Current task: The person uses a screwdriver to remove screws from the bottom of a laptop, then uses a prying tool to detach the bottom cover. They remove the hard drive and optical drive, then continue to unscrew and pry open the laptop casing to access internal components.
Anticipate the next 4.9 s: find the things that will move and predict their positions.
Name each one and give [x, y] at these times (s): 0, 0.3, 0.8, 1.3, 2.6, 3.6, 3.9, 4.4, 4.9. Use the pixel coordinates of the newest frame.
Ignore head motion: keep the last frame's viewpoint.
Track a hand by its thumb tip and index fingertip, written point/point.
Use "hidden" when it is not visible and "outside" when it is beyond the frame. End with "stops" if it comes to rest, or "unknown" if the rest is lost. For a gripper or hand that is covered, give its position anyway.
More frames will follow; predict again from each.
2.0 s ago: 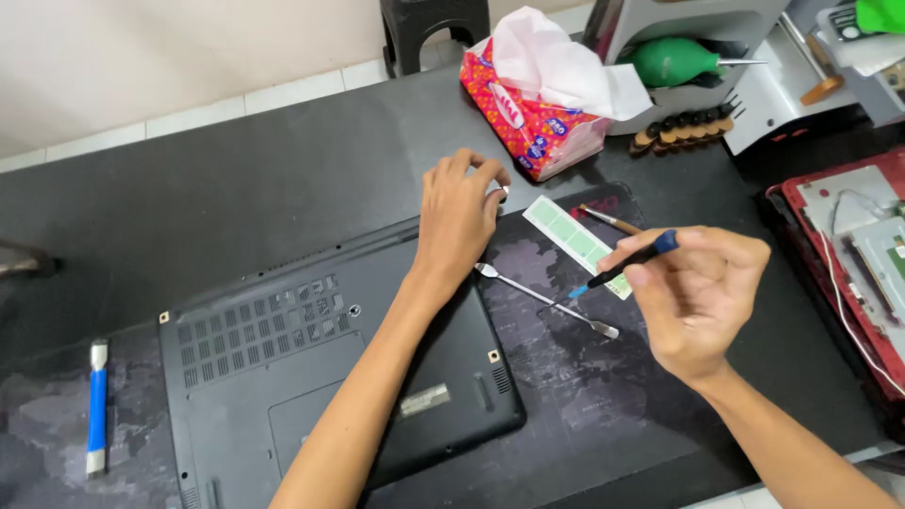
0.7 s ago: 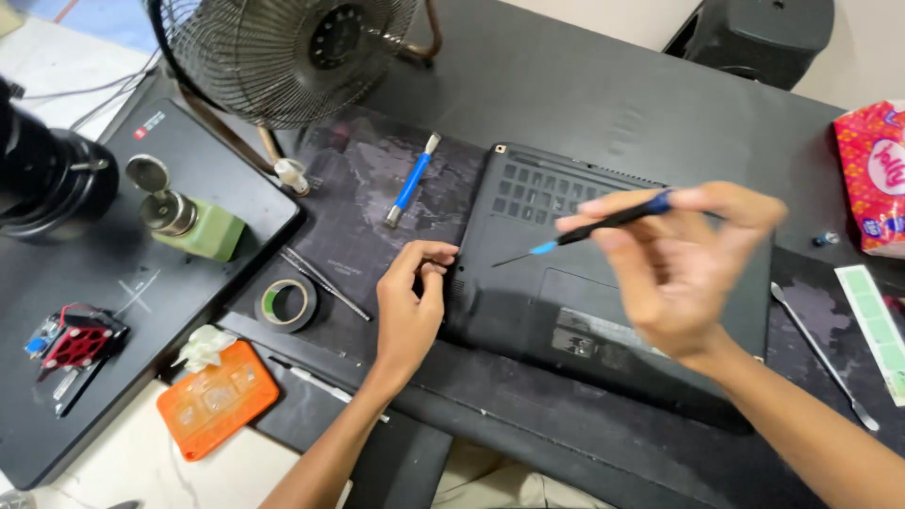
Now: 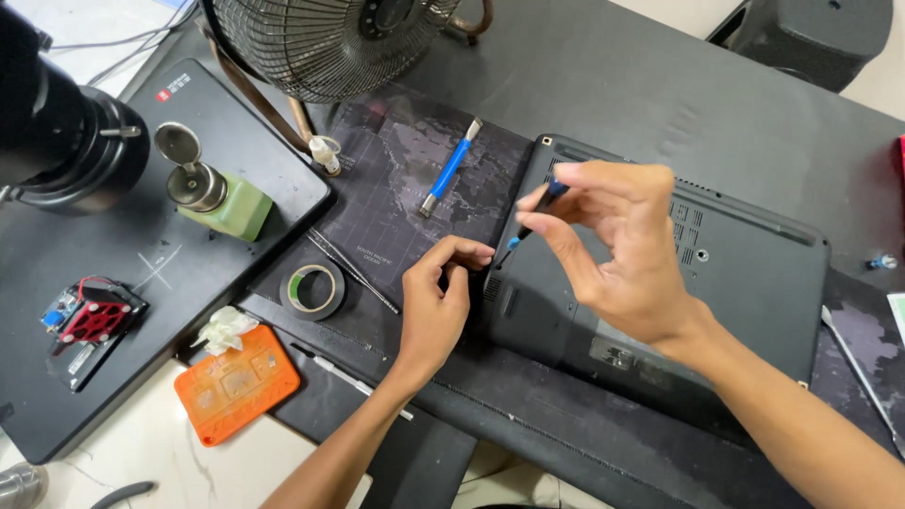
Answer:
black and blue precision screwdriver: [529, 223] [530, 240] [550, 225] [542, 227] [537, 223] [542, 223] [540, 224] [535, 221] [544, 206]
left hand: [459, 264]/[486, 253] [465, 264]/[492, 257] [468, 268]/[497, 256] [469, 271]/[498, 258] [467, 273]/[497, 257] [470, 269]/[494, 253] [470, 269]/[493, 254] [471, 268]/[494, 255] [478, 266]/[495, 253]
right hand: [542, 226]/[589, 171] [533, 243]/[563, 198] [529, 234]/[588, 184] [526, 247]/[553, 202] [556, 222]/[581, 192] [545, 240]/[570, 201] [545, 242]/[568, 210] [540, 240]/[561, 198] [555, 218]/[589, 173]

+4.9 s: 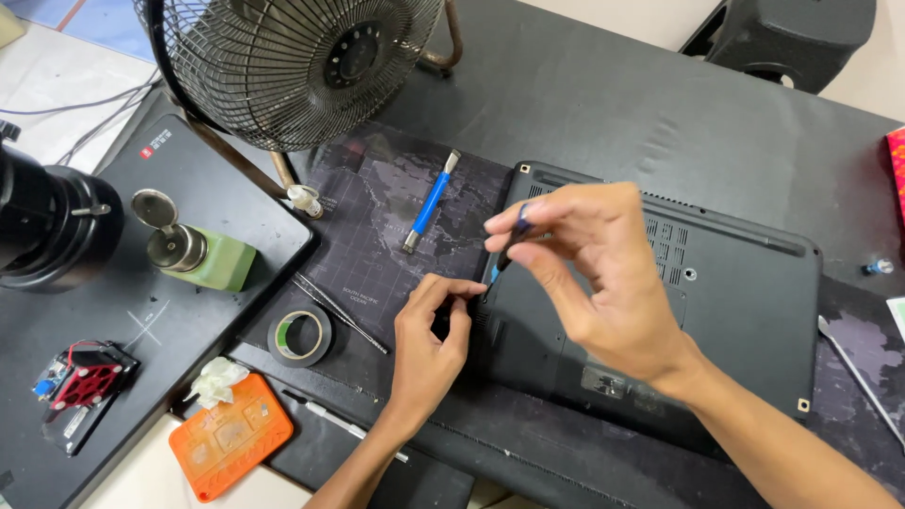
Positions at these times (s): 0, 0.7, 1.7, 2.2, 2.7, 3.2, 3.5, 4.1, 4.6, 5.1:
black and blue precision screwdriver: [508, 249] [479, 322] [629, 340] outside outside outside outside outside outside outside
left hand: [459, 301]/[476, 286] [448, 280]/[437, 281] [537, 336]/[547, 339] [688, 406]/[696, 383] [661, 423]/[677, 416] [794, 454]/[809, 448] [849, 471]/[869, 468] outside outside outside
right hand: [521, 258]/[546, 215] [492, 344]/[505, 308] [567, 350]/[569, 325] [878, 297]/[902, 289] outside outside outside outside outside outside

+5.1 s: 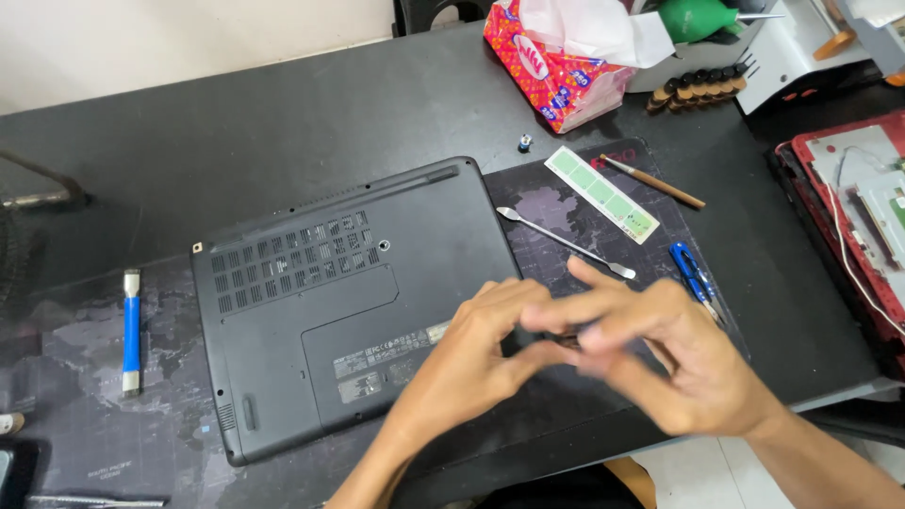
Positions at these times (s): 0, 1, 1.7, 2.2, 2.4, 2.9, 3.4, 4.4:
black and blue precision screwdriver: [568, 339] [456, 279] [425, 282] [264, 347] [136, 458] [90, 491] outside [83, 484]
left hand: [568, 361]/[558, 333] [473, 287]/[480, 266] [449, 291]/[454, 271] [297, 366]/[304, 331] [172, 466]/[171, 428] outside/[113, 483] outside/[85, 504] outside/[110, 463]
right hand: [585, 366]/[604, 327] [574, 278]/[566, 268] [544, 125]/[525, 113] [484, 149]/[488, 138] [409, 186]/[404, 175] [77, 484]/outside outside [104, 507]/[27, 493]

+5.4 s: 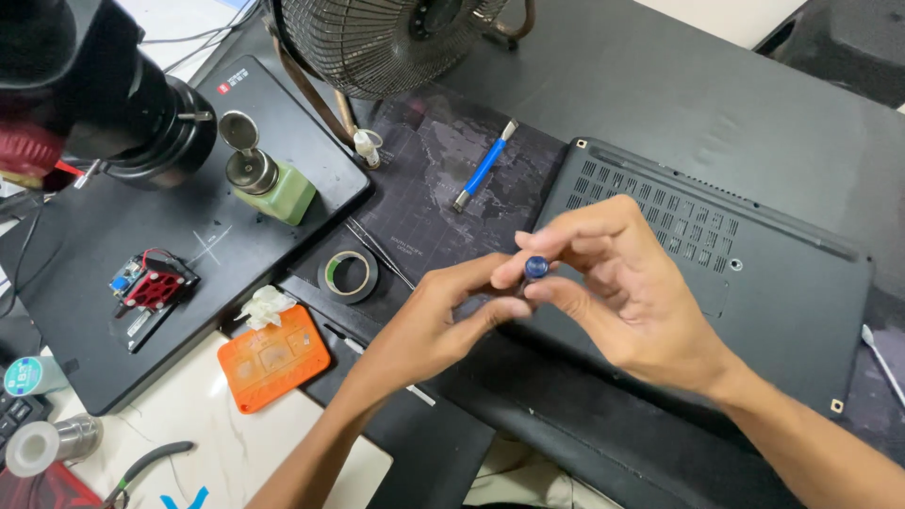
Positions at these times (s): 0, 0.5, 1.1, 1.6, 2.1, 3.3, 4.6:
black and blue precision screwdriver: [532, 274] [523, 273] [529, 283] [533, 275] [556, 288] outside outside
left hand: [524, 311]/[526, 284] [514, 307]/[506, 296] [512, 318]/[518, 289] [516, 316]/[528, 269] [508, 324]/[507, 303] outside [744, 213]/[748, 185]
right hand: [538, 298]/[544, 249] [521, 308]/[503, 266] [519, 307]/[501, 280] [529, 294]/[514, 262] [570, 303]/[562, 277] outside outside

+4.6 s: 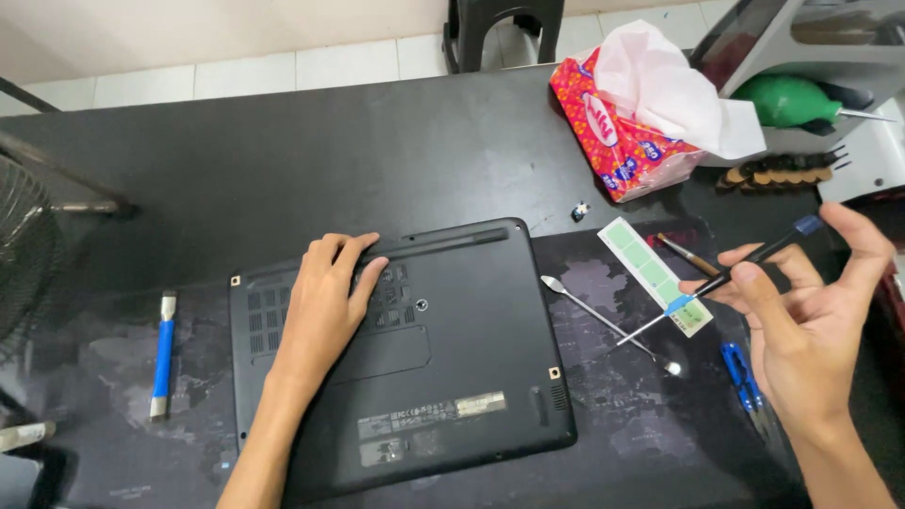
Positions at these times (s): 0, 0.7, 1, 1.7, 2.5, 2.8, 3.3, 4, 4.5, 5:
black and blue precision screwdriver: [714, 283] [585, 375] stops
double-ended metal pry tool: [611, 325] [611, 325] [611, 325] [601, 286] [546, 369] [520, 387] [511, 384] [631, 308] stops
L-shaped black laptop access cover: [332, 368] [332, 368] [332, 368] [332, 368] [332, 368] [332, 368] [334, 393] [330, 389] [324, 420] [309, 427]
left hand: [382, 265]/[371, 237] [380, 279]/[365, 250] [398, 292]/[388, 257] [411, 360]/[415, 316] [399, 374]/[388, 324] [411, 389]/[384, 328] [407, 396]/[380, 343] [393, 392]/[376, 329] [392, 418]/[384, 363] [315, 502]/[187, 499]
right hand: [747, 270]/[816, 219] [585, 344]/[579, 295] [626, 324]/[623, 279] [604, 300]/[596, 273] [534, 418]/[483, 362] [504, 419]/[479, 371] [475, 394]/[466, 377] [608, 317]/[614, 299] [549, 352]/[556, 312] [358, 503]/[332, 358]

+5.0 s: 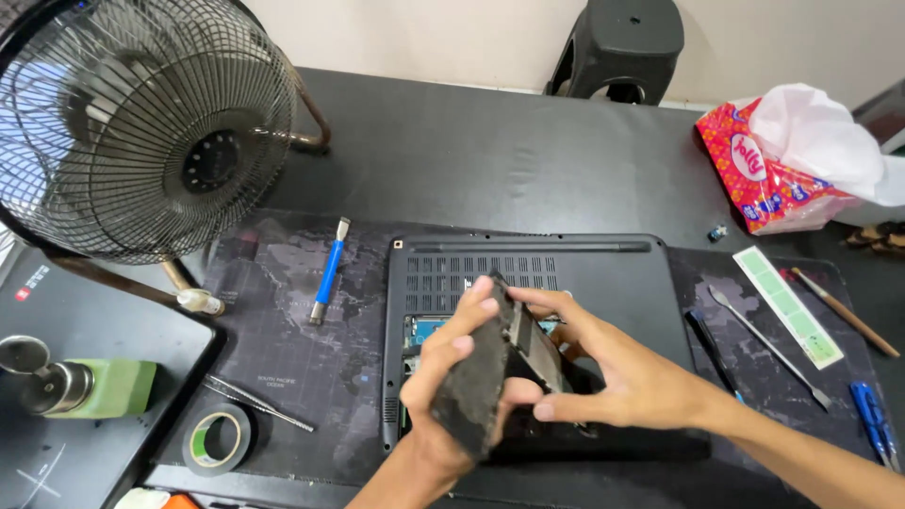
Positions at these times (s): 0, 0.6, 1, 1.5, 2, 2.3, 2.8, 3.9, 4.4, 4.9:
black and blue precision screwdriver: [724, 376] [724, 376] [724, 376] [724, 376] [724, 376] [724, 376] [724, 376] [711, 356] [766, 383] [656, 247]
black laptop: [537, 344] [537, 344] [537, 344] [537, 344] [537, 344] [537, 344] [537, 344] [539, 342] [550, 419] [552, 396]
L-shaped black laptop access cover: [495, 346] [419, 293] [412, 269] [408, 149] [412, 136] stops
left hand: [536, 391]/[460, 345] [365, 283]/[344, 270] [388, 284]/[344, 269] [433, 267]/[323, 226] [435, 273]/[429, 248] [477, 299]/[460, 254] [489, 307]/[478, 258] [390, 258]/[389, 238] [412, 294]/[399, 299] [558, 262]/[552, 264]
right hand: [542, 418]/[517, 297] [480, 150]/[493, 113] [469, 299]/[450, 222] [450, 175]/[430, 116] [456, 178]/[447, 136] [545, 333]/[526, 269] [718, 384]/[735, 340] [707, 349]/[696, 357] [766, 381]/[745, 387] [668, 259]/[725, 212]

